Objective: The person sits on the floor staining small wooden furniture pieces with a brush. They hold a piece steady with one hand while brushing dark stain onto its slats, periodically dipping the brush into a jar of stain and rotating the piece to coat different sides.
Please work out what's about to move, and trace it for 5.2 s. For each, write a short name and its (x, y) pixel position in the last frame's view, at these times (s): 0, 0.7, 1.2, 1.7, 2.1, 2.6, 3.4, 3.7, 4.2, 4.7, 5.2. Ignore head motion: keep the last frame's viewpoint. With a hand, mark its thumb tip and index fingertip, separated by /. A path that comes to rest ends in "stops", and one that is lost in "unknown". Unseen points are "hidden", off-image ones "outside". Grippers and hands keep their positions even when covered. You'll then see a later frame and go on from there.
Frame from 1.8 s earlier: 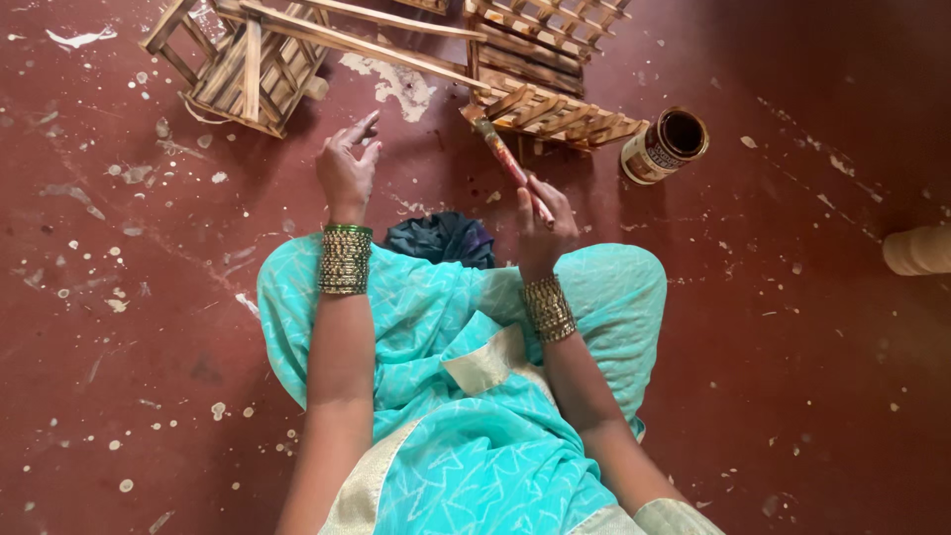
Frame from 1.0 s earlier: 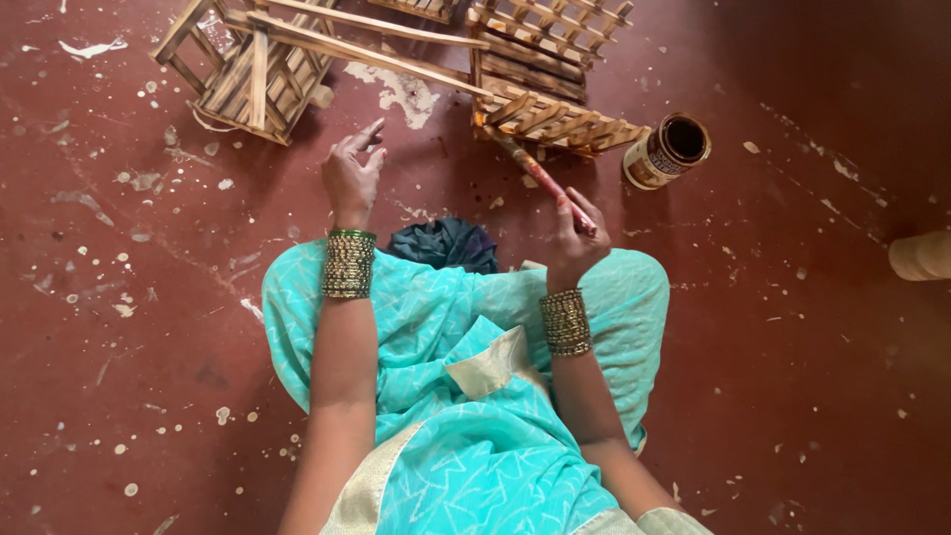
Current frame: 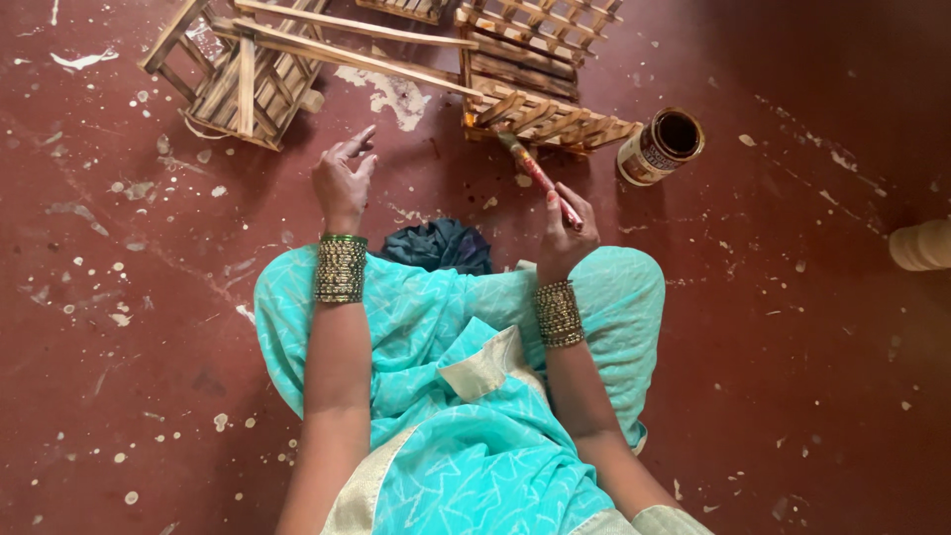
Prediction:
red-handled paintbrush: (538, 175) (570, 180) (556, 178) (562, 180) (594, 176) (580, 189) (549, 179) (542, 179) (513, 173) (519, 173) (535, 168)
left hand: (374, 161)/(369, 124) (370, 160)/(366, 125) (371, 160)/(368, 125) (369, 161)/(366, 126) (371, 160)/(368, 124) (368, 161)/(365, 127) (366, 163)/(363, 128) (368, 162)/(365, 128) (370, 160)/(367, 126) (455, 204)/(462, 191) (592, 517)/(625, 522)
right hand: (554, 195)/(562, 186) (584, 197)/(592, 190) (572, 195)/(579, 188) (583, 198)/(590, 190) (631, 209)/(634, 199) (608, 204)/(613, 197) (560, 199)/(569, 189) (567, 207)/(573, 194) (511, 214)/(515, 194) (526, 207)/(530, 189) (539, 200)/(546, 180)

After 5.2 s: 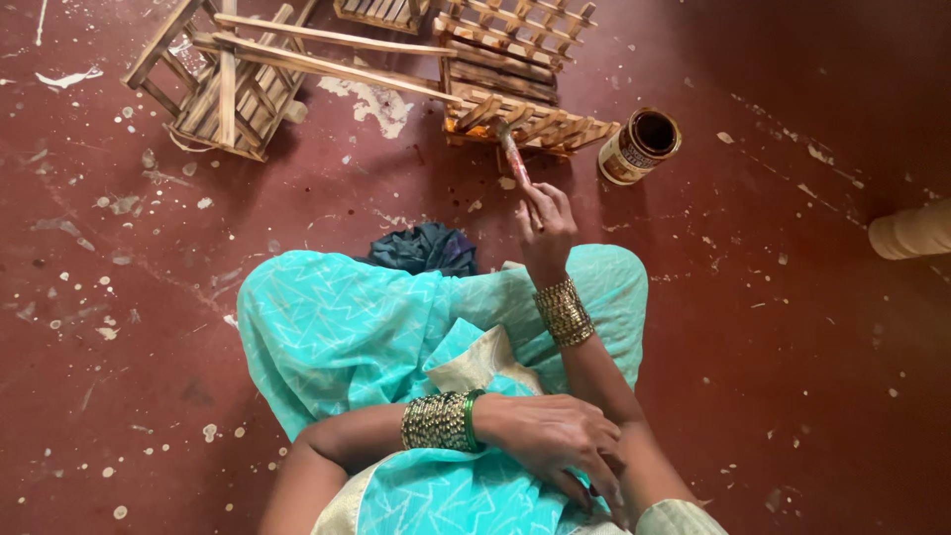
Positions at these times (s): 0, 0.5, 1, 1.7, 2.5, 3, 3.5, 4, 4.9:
red-handled paintbrush: (519, 171) (516, 176) (501, 180) (447, 154) (449, 152) (561, 12) (528, 29) (481, 52) (475, 60)
left hand: (583, 514)/(616, 517) (617, 499)/(641, 491) (415, 192)/(413, 168) (404, 191)/(394, 167) (404, 190)/(396, 165) (416, 195)/(408, 167) (424, 207)/(420, 181) (427, 210)/(421, 182) (423, 194)/(414, 167)
right hand: (524, 203)/(529, 182) (523, 207)/(527, 187) (515, 217)/(518, 195) (437, 196)/(434, 179) (441, 181)/(443, 167) outside outside (475, 9)/(482, 10) (471, 20)/(481, 17)

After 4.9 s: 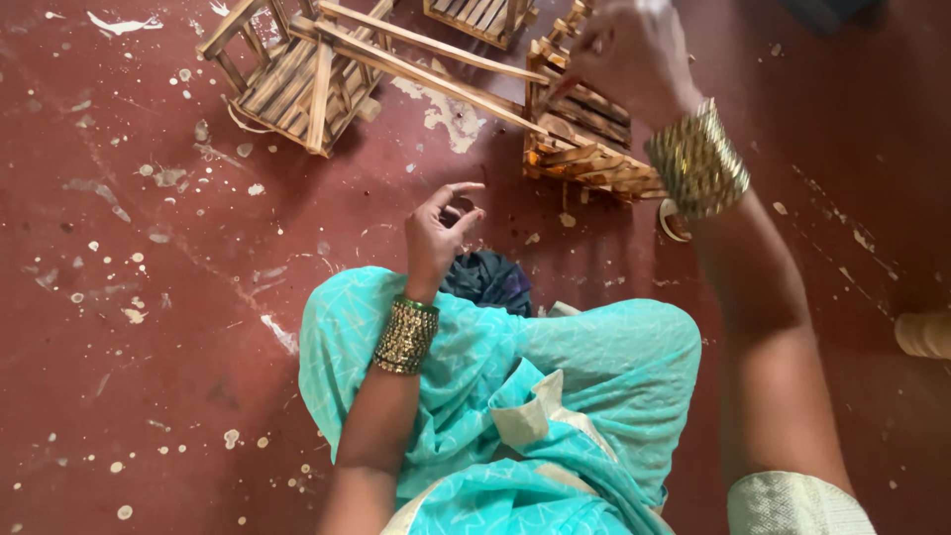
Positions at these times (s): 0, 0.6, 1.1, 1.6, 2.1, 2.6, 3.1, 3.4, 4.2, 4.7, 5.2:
red-handled paintbrush: (562, 86) (542, 186) (498, 168) (514, 196) (543, 213) (540, 213) (533, 206) (533, 205) (524, 206) (547, 205) (545, 203)
left hand: (479, 213)/(476, 184) (520, 215)/(536, 222) (507, 206)/(511, 200) (518, 242)/(505, 234) (510, 240)/(496, 229) (510, 239)/(496, 226) (503, 231)/(488, 217) stops
right hand: (569, 45)/(578, 44) (527, 251)/(540, 232) (500, 271)/(551, 234) (516, 261)/(508, 240) (536, 247)/(533, 247) (527, 242)/(521, 229) (522, 240)/(513, 231) (521, 231)/(515, 221) (515, 248)/(510, 243) (531, 243)/(528, 244) (529, 242)/(525, 229)

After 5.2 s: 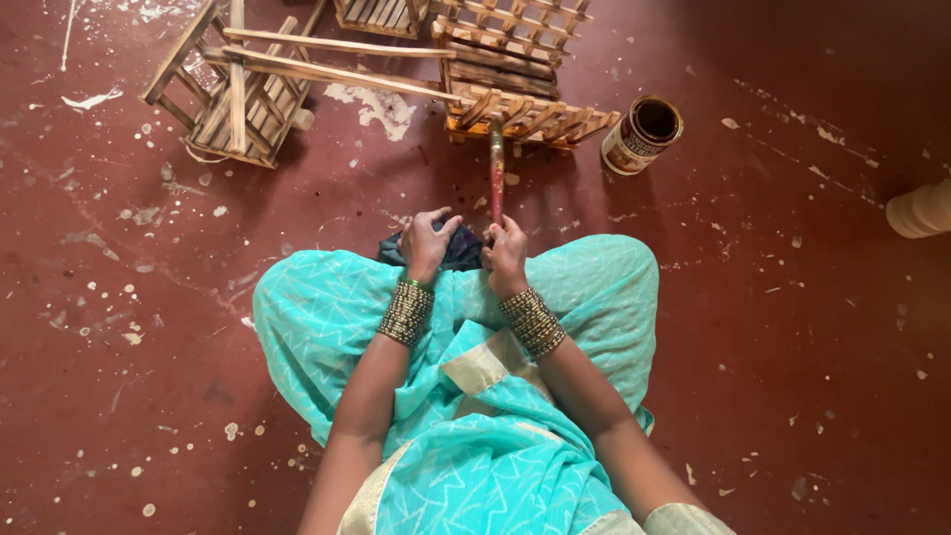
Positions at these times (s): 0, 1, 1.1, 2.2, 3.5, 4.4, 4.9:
red-handled paintbrush: (496, 175) (493, 175) (493, 173) (470, 174) (475, 161) (491, 180) (572, 174)
left hand: (464, 214)/(449, 204) (465, 214)/(451, 203) (465, 213)/(452, 203) (462, 216)/(450, 206) (458, 212)/(453, 204) (438, 184)/(432, 170) (307, 114)/(252, 84)
right hand: (490, 215)/(485, 205) (485, 214)/(485, 196) (486, 214)/(485, 195) (470, 218)/(460, 211) (478, 206)/(468, 197) (502, 230)/(489, 221) (595, 251)/(593, 226)

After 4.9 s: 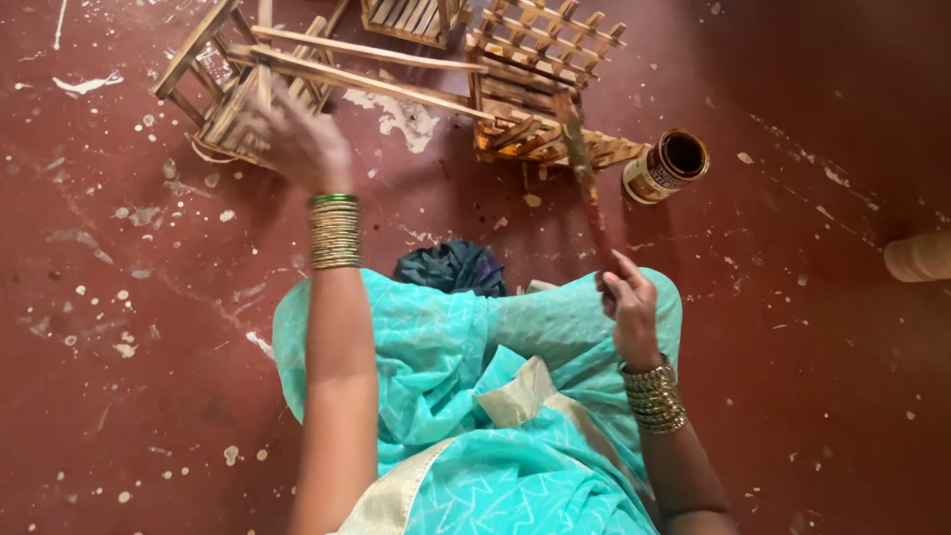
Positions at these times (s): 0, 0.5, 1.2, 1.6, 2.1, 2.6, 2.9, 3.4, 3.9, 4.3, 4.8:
red-handled paintbrush: (590, 196) (615, 165) (557, 196) (550, 198) (545, 199) (533, 208) (561, 189) (551, 189) (557, 203) (532, 176) (520, 177)
left hand: (319, 113)/(265, 78) (270, 127)/(274, 138) (258, 125)/(263, 132) (257, 124)/(264, 129) (255, 119)/(260, 119) (258, 122)/(264, 123) stops
right hand: (608, 275)/(606, 249) (638, 237)/(649, 209) (574, 250)/(585, 221) (565, 251)/(577, 223) (560, 247)/(569, 218) (549, 259)/(557, 231) (572, 231)/(581, 209) (562, 235)/(569, 216) (567, 242)/(574, 223) (543, 231)/(555, 200) (525, 226)/(538, 200)

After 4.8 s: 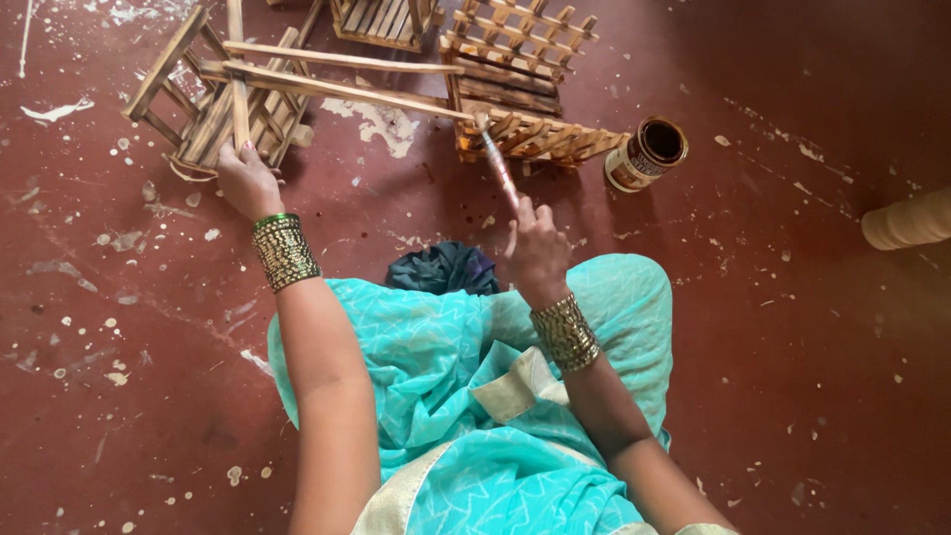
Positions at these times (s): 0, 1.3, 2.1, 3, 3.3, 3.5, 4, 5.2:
red-handled paintbrush: (504, 175) (560, 72) (540, 84) (594, 76) (644, 76) (618, 145) (552, 204) (505, 194)
left hand: (242, 134)/(248, 135) (250, 185)/(242, 179) (245, 190)/(230, 178) (244, 170)/(234, 163) (241, 146)/(230, 146) (240, 141)/(224, 142) (237, 137)/(213, 126) (238, 138)/(227, 138)
right hand: (512, 223)/(523, 197) (586, 14)/(570, 11) (570, 28)/(558, 29) (645, 26)/(628, 24) (711, 83)/(700, 69) (663, 191)/(662, 167) (582, 246)/(584, 230) (514, 237)/(520, 206)

